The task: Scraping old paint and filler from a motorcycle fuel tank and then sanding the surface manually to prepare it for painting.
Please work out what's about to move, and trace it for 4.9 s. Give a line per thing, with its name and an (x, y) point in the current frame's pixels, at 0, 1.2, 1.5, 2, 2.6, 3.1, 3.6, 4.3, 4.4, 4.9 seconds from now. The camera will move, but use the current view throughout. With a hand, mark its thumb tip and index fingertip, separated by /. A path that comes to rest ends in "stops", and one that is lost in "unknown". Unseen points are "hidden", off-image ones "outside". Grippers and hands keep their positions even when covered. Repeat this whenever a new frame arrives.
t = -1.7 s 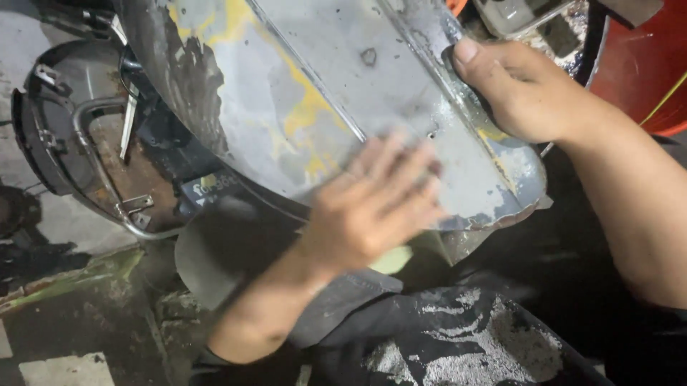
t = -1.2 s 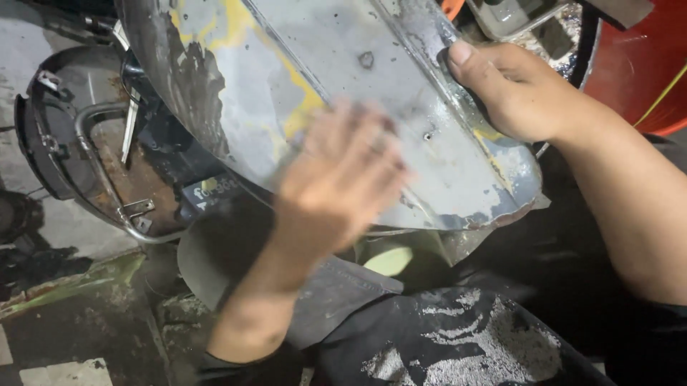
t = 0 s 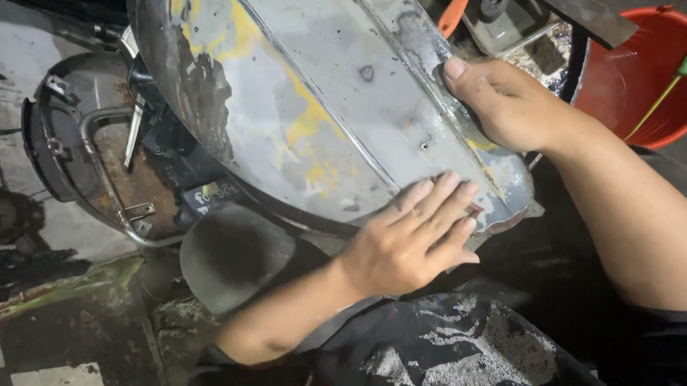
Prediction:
folded maroon sandpaper: (456, 206) (407, 183) (401, 169) (382, 172) (380, 158) (382, 168) (400, 179) (407, 199) (414, 203) (383, 169)
left hand: (475, 243)/(465, 206) (445, 207)/(443, 185) (432, 207)/(410, 185) (411, 192)/(396, 176) (402, 186)/(403, 170) (413, 198)/(404, 173) (422, 217)/(416, 209) (433, 210)/(425, 219) (446, 226)/(436, 219) (423, 203)/(418, 199)

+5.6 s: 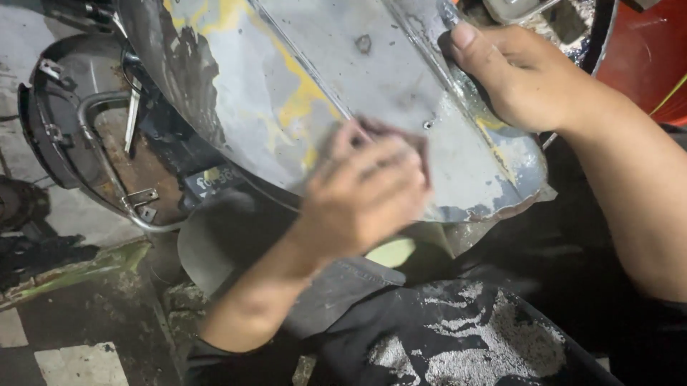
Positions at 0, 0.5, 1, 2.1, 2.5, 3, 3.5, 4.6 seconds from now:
folded maroon sandpaper: (394, 148) (397, 145) (428, 184) (428, 182) (430, 184) (376, 132) (400, 150) (397, 150)
left hand: (432, 185)/(431, 183) (437, 193)/(431, 180) (452, 225)/(447, 211) (440, 207)/(439, 211) (439, 207)/(441, 207) (415, 170)/(413, 176) (427, 185)/(426, 178) (435, 189)/(430, 180)
right hand: (466, 36)/(464, 86) (469, 33)/(465, 86) (468, 38)/(466, 91) (462, 31)/(464, 84) (464, 30)/(453, 73) (466, 30)/(463, 81) stops

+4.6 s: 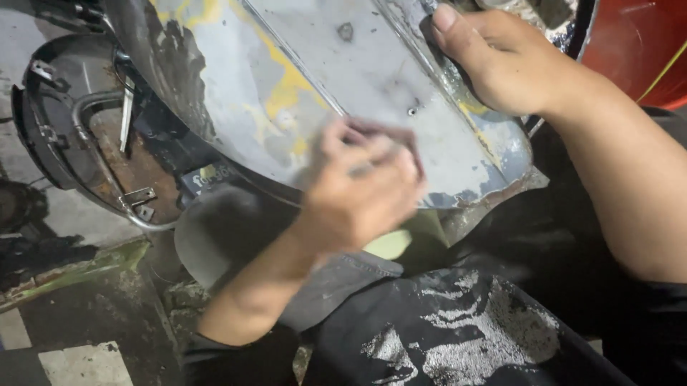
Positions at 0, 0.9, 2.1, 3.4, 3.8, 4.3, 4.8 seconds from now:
folded maroon sandpaper: (386, 144) (419, 172) (367, 126) (362, 121) (366, 123) (416, 170) (428, 186)
left hand: (425, 181)/(419, 171) (441, 202)/(438, 201) (412, 163)/(412, 161) (401, 159)/(401, 164) (408, 160)/(408, 164) (437, 205)/(440, 200) (449, 205)/(451, 214)
right hand: (450, 23)/(447, 71) (448, 20)/(453, 74) (452, 19)/(453, 73) (450, 22)/(453, 73) (452, 24)/(452, 76) (449, 22)/(450, 74) (451, 25)/(460, 82)

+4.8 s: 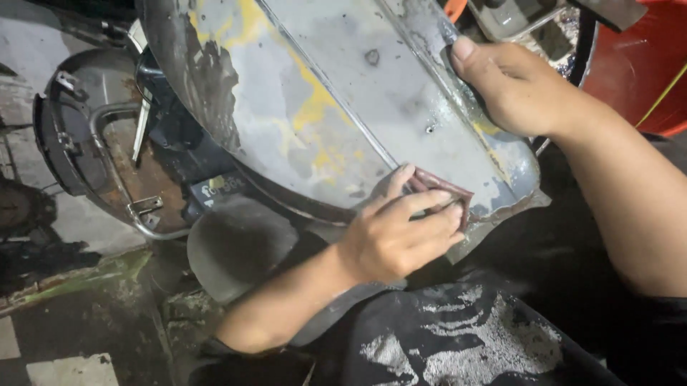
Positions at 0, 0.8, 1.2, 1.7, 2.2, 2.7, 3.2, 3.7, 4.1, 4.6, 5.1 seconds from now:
folded maroon sandpaper: (441, 196) (451, 199) (447, 189) (316, 52) (329, 69) (340, 82) (384, 131) (398, 149) (369, 125) (372, 122) (372, 117)
left hand: (461, 215)/(464, 223) (469, 227)/(470, 224) (461, 216)/(465, 215) (357, 88)/(353, 97) (364, 107)/(362, 117) (380, 120)/(376, 131) (416, 154)/(413, 172) (425, 183)/(427, 190) (397, 160)/(386, 138) (407, 174)/(391, 143) (406, 162)/(394, 143)
right hand: (468, 46)/(473, 99) (466, 44)/(460, 91) (461, 43)/(462, 90) (463, 42)/(458, 85) (465, 43)/(459, 86) (466, 42)/(456, 81) (464, 43)/(468, 89) (462, 46)/(469, 94) (462, 48)/(459, 94) (463, 47)/(467, 97) (465, 44)/(456, 87)

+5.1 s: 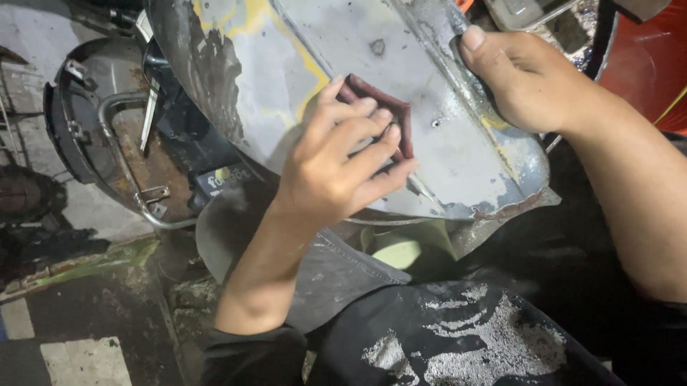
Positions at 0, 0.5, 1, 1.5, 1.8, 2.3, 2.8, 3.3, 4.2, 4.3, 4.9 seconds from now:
folded maroon sandpaper: (378, 116) (380, 123) (436, 170) (470, 149) (431, 106) (506, 188) (473, 143) (488, 162) (467, 163) (483, 185) (467, 175)
left hand: (412, 162)/(400, 143) (416, 162)/(413, 155) (451, 188)/(452, 199) (493, 172)/(499, 157) (481, 144)/(483, 112) (518, 213)/(537, 193) (501, 188)/(513, 170) (510, 190)/(509, 178) (495, 203)/(497, 197) (500, 214)/(498, 215) (489, 208)/(491, 207)
right hand: (475, 40)/(465, 84) (476, 38)/(473, 86) (475, 42)/(477, 93) (490, 34)/(485, 90) (508, 27)/(473, 55) (522, 22)/(449, 49) (503, 35)/(475, 78) (504, 33)/(468, 79) (507, 36)/(461, 56) (502, 33)/(462, 70) (497, 33)/(484, 84)

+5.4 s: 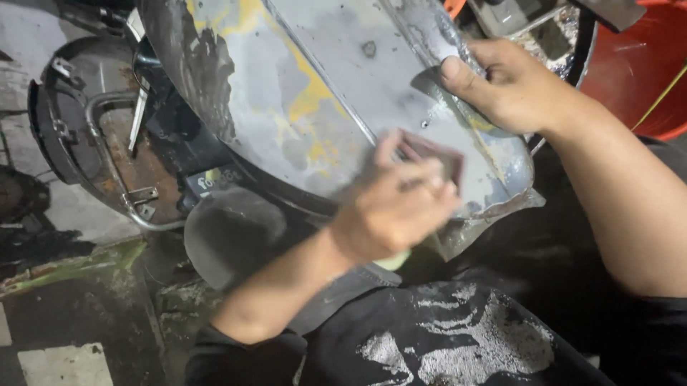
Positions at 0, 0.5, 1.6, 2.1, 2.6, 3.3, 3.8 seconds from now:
folded maroon sandpaper: (432, 161) (449, 189) (406, 160) (324, 76) (359, 91) (407, 96) (398, 84)
left hand: (461, 197)/(463, 195) (466, 207)/(457, 213) (421, 175)/(415, 194) (361, 100)/(353, 100) (343, 115)/(326, 102) (287, 10)/outside outside
right hand: (450, 73)/(445, 89) (442, 65)/(444, 88) (451, 67)/(452, 98) (466, 61)/(453, 6) (382, 145)/(371, 96) (413, 124)/(398, 99) (394, 104)/(385, 78)

